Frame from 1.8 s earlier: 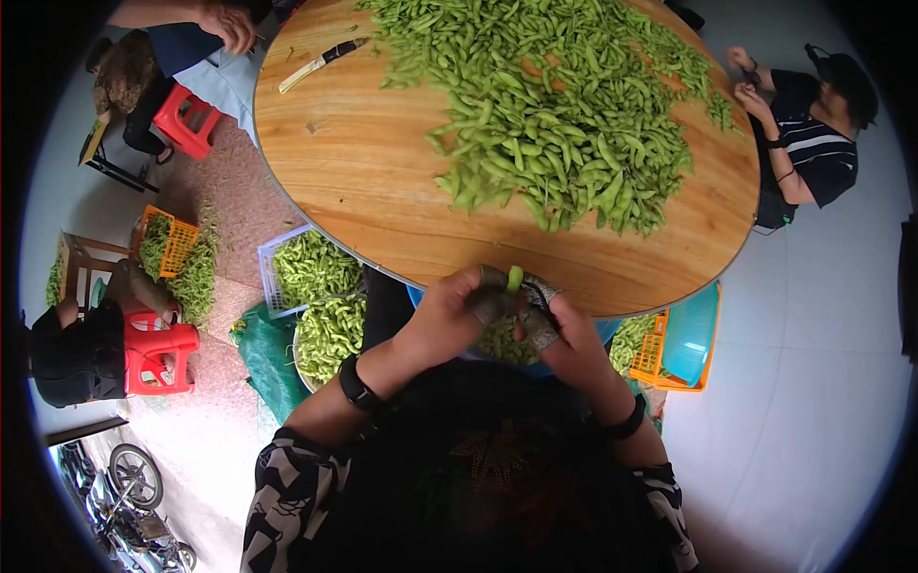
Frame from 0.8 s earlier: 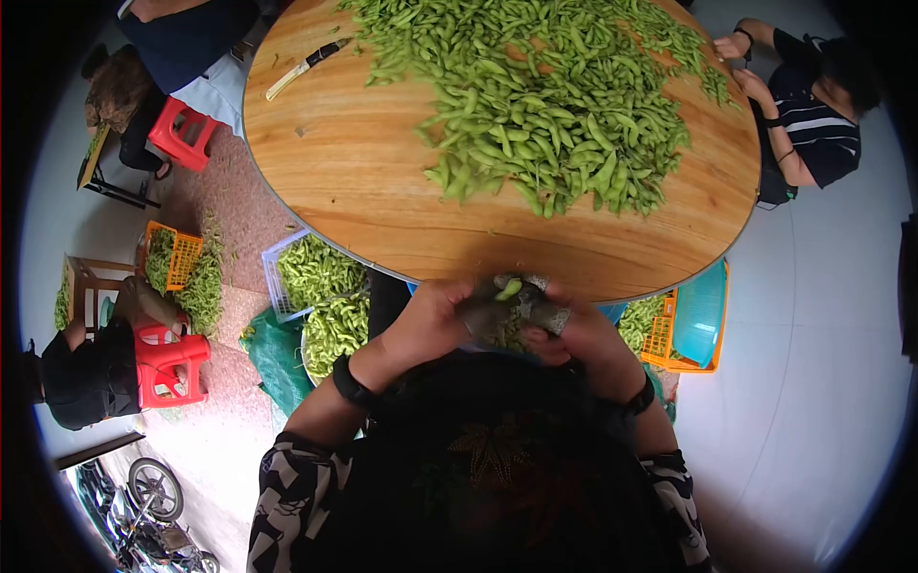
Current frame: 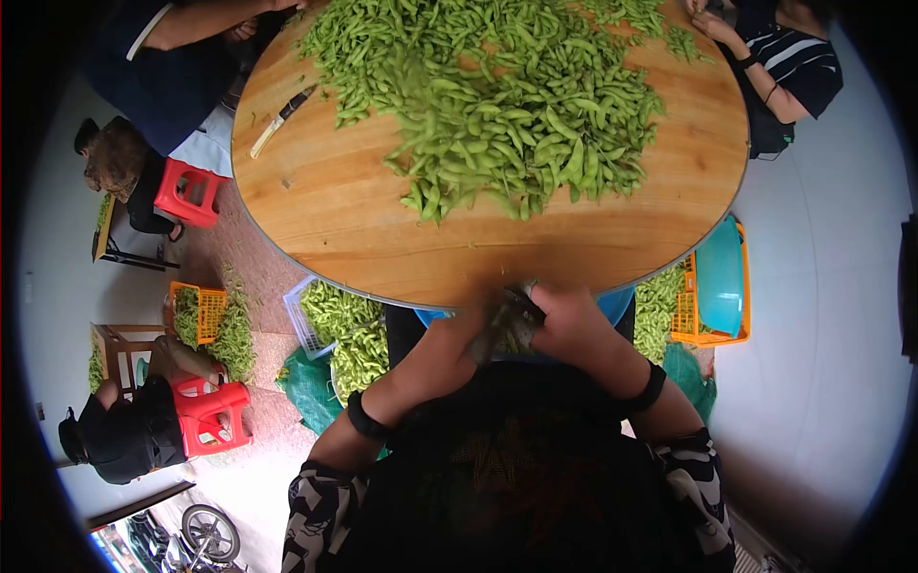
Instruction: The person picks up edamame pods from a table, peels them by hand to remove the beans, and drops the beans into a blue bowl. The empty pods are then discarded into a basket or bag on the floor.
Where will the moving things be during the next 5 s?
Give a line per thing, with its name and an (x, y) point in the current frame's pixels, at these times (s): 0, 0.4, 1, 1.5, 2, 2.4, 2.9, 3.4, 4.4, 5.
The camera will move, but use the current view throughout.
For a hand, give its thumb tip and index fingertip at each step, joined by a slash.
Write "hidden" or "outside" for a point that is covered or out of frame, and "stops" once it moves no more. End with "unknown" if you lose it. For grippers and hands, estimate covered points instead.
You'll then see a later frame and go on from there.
small dark paring knife: (526, 305) (534, 325) (547, 319) (517, 211) (561, 315) (541, 330) (546, 328) (555, 323) (573, 299) (550, 309)
green edamame pod: (502, 315) (493, 326) (493, 337) hidden hidden hidden hidden hidden hidden hidden
left hand: (484, 336)/(490, 333) (469, 344)/(473, 334) (489, 344)/(497, 348) (363, 388)/(339, 361) (502, 331)/(514, 325) (505, 343)/(516, 320) (514, 334)/(517, 323) (499, 321)/(501, 317) (507, 335)/(523, 311) (521, 329)/(533, 311)
right hand: (516, 314)/(525, 293) (525, 346)/(527, 316) (528, 340)/(520, 311) (521, 232)/(534, 214) (543, 328)/(543, 289) (546, 359)/(524, 323) (549, 345)/(523, 316) (548, 333)/(532, 297) (557, 324)/(551, 320) (540, 329)/(536, 308)

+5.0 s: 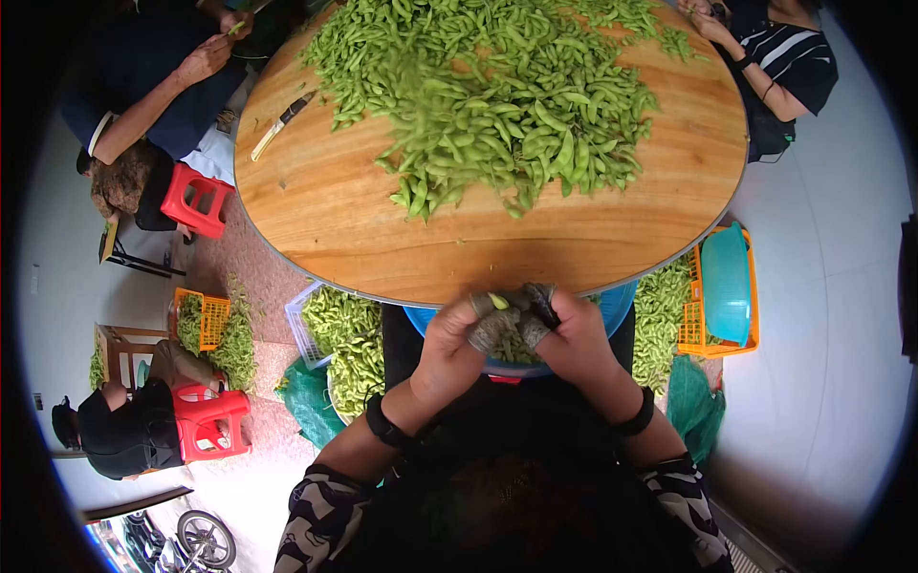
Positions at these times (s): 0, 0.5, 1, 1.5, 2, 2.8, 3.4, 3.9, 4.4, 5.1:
small dark paring knife: (541, 305) (528, 322) (526, 317) (543, 296) (565, 290) (554, 299) (573, 312) (543, 336) (519, 214) (531, 280)
green edamame pod: (498, 301) (501, 306) (505, 310) (510, 323) (522, 315) (516, 316) (518, 317) (510, 332) hidden hidden
left hand: (507, 324)/(519, 303) (494, 334)/(503, 316) (485, 326)/(511, 329) (517, 353)/(515, 350) (519, 341)/(522, 338) (505, 340)/(510, 317) (510, 335)/(512, 325) (496, 363)/(492, 359) (313, 319)/(277, 290) (473, 268)/(486, 278)
right hand: (530, 326)/(525, 304) (530, 342)/(512, 300) (524, 331)/(505, 307) (516, 309)/(516, 309) (532, 295)/(533, 298) (525, 322)/(525, 302) (537, 319)/(544, 297) (527, 357)/(533, 339) (517, 225)/(530, 209) (520, 311)/(510, 269)

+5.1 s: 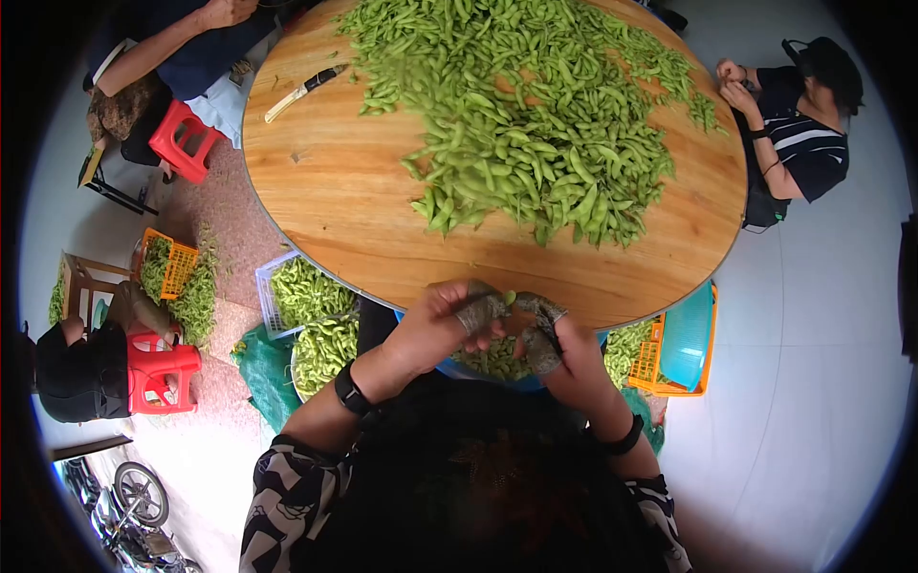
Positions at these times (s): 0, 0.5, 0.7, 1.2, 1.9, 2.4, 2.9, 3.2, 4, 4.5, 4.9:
small dark paring knife: (542, 321) (517, 317) (516, 316) (539, 304) (535, 328) (612, 217) (540, 317) (540, 306) (547, 299) (551, 295) (537, 318)
green edamame pod: (509, 298) (500, 309) (500, 308) (509, 321) (511, 339) hidden hidden hidden hidden hidden hidden
green edamame pod: hidden hidden hidden hidden hidden hidden hidden (513, 289) (509, 322) (519, 311) (501, 326)
left hand: (495, 302)/(503, 312) (487, 321)/(484, 316) (488, 324)/(487, 325) (491, 321)/(501, 326) (491, 342)/(499, 343) (318, 297)/(308, 290) (510, 315)/(510, 309) (492, 314)/(505, 307) (482, 316)/(497, 331) (505, 333)/(511, 317) (498, 338)/(498, 337)
right hand: (527, 346)/(525, 308) (512, 334)/(495, 303) (508, 332)/(494, 298) (517, 318)/(512, 309) (524, 343)/(526, 318) (602, 227)/(615, 215) (535, 315)/(530, 300) (537, 334)/(528, 302) (531, 325)/(504, 308) (548, 314)/(538, 304) (514, 338)/(520, 315)

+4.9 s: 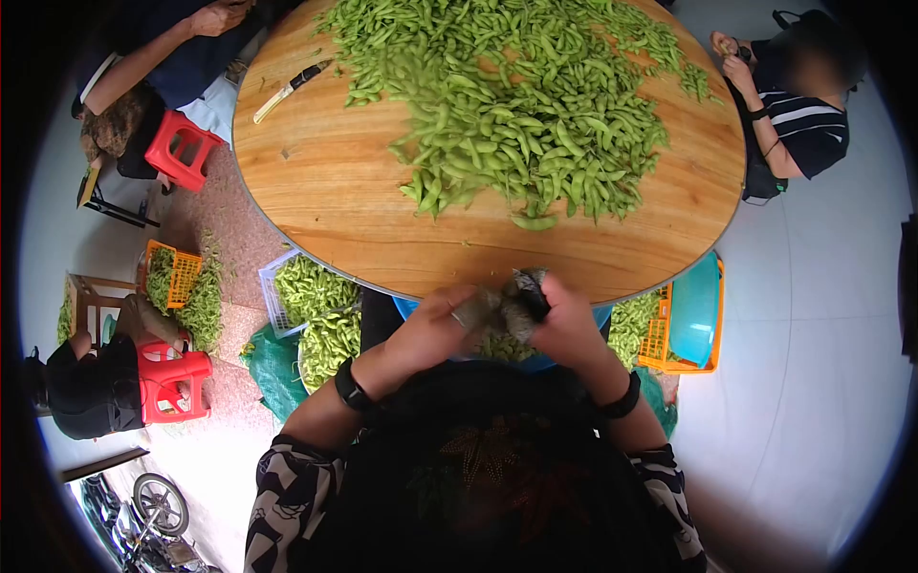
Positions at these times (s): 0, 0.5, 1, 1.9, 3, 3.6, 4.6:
small dark paring knife: (531, 294) (548, 286) (524, 288) (519, 306) (529, 311) (548, 259) hidden
green edamame pod: (495, 304) (501, 283) (491, 272) (498, 293) (486, 299) hidden hidden
green edamame pod: (534, 223) (534, 223) (534, 223) (534, 223) (534, 223) (510, 256) (496, 295)
left hand: (491, 316)/(492, 315) (484, 293)/(495, 292) (484, 288)/(498, 286) (496, 307)/(483, 319) (459, 321)/(468, 306) (397, 278)/(396, 247) (490, 322)/(495, 309)
right hand: (508, 315)/(513, 291) (521, 304)/(523, 285) (520, 307)/(515, 267) (521, 303)/(497, 293) (523, 328)/(530, 304) (534, 272)/(540, 250) (522, 306)/(497, 294)

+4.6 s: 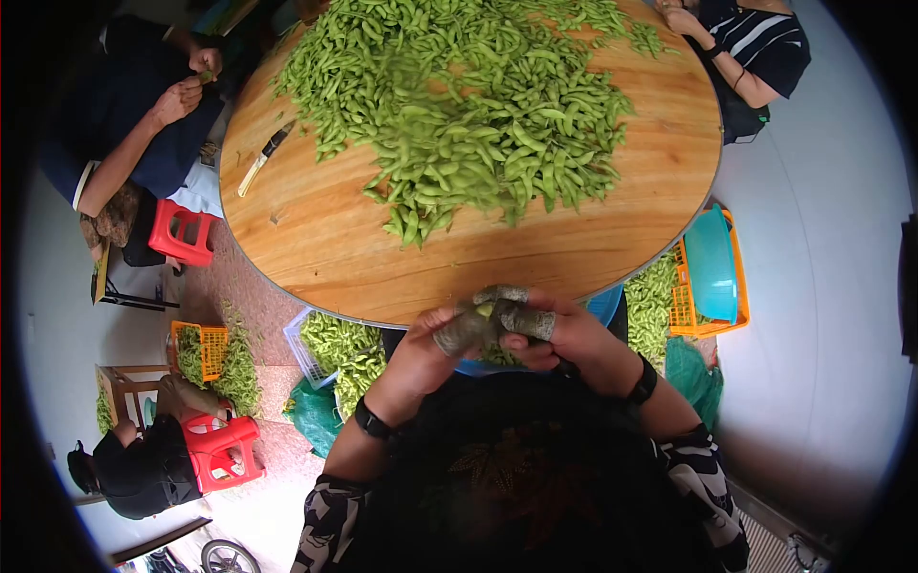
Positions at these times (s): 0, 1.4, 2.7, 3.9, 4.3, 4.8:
small dark paring knife: hidden (515, 308) (514, 305) (504, 298) (533, 286) (564, 272)
green edamame pod: (485, 308) (463, 294) (476, 296) (489, 294) (502, 288) (542, 275)
left hand: (485, 335)/(489, 321) (441, 296)/(451, 283) (475, 314)/(486, 304) (470, 320)/(468, 315) (485, 311)/(483, 305) (518, 304)/(533, 288)
right hand: (509, 314)/(484, 307) (505, 325)/(496, 281) (518, 315)/(499, 285) (514, 316)/(492, 296) (533, 312)/(507, 290) (556, 285)/(551, 255)

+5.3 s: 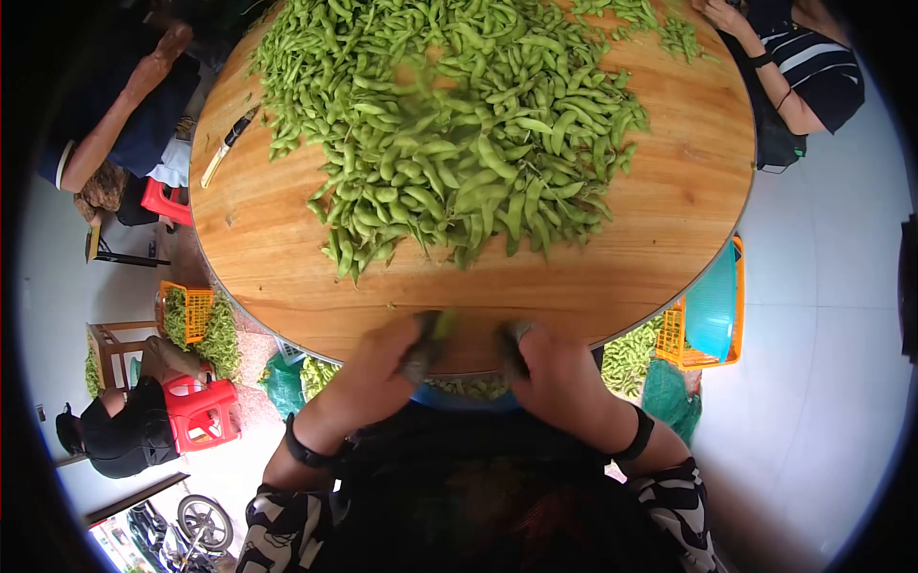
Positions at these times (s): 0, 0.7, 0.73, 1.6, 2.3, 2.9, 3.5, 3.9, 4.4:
small dark paring knife: (514, 351) (535, 269) (518, 283) (396, 337) (410, 394) (456, 392) (473, 367) (436, 397) (439, 357)
blue plastic bowl: (473, 390) (473, 390) (473, 390) (473, 390) (473, 390) (473, 390) (473, 390) (473, 390) (443, 376)
green edamame pod: hidden (492, 293) (470, 305) (373, 323) (392, 384) (420, 384) (309, 360) hidden hidden
left hand: (426, 354)/(446, 328) (267, 366)/(256, 342) (264, 364)/(252, 340) (364, 353)/(374, 346) (378, 393)/(382, 402) (404, 392)/(412, 418) (302, 387)/(307, 375) (365, 406)/(371, 399) (410, 426)/(413, 422)
right hand: (516, 362)/(519, 335) (496, 281)/(506, 269) (480, 292)/(487, 279) (395, 366)/(385, 324) (416, 402)/(389, 376) (450, 420)/(436, 391) (473, 379)/(469, 359) (443, 406)/(431, 382) (429, 372)/(432, 348)

